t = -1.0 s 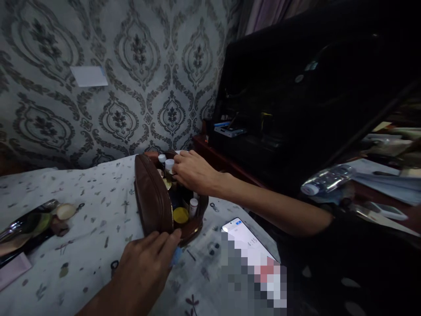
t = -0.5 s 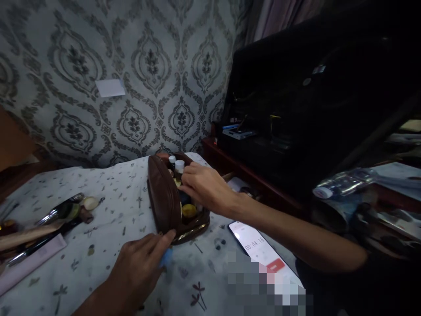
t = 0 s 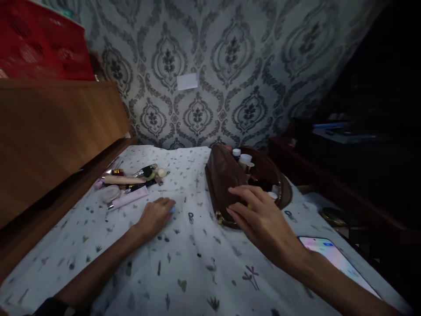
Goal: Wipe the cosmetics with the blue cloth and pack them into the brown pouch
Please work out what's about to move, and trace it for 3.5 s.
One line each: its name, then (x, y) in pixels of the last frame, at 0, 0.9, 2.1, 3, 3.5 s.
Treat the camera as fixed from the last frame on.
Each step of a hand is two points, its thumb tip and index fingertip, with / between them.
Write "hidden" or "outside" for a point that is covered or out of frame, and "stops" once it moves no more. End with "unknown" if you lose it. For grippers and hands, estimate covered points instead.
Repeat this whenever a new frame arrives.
brown pouch: (243, 184) (243, 184) (243, 184) (247, 193) (247, 192)
small round beige cosmetic: (162, 173) (162, 173) hidden (245, 176) hidden
left hand: (169, 211)/(174, 207) (149, 174)/(150, 172) unknown
right hand: (232, 207)/(232, 214) (175, 222)/(171, 225) (174, 221)/(172, 225) (173, 222)/(171, 222) (184, 211)/(182, 203)

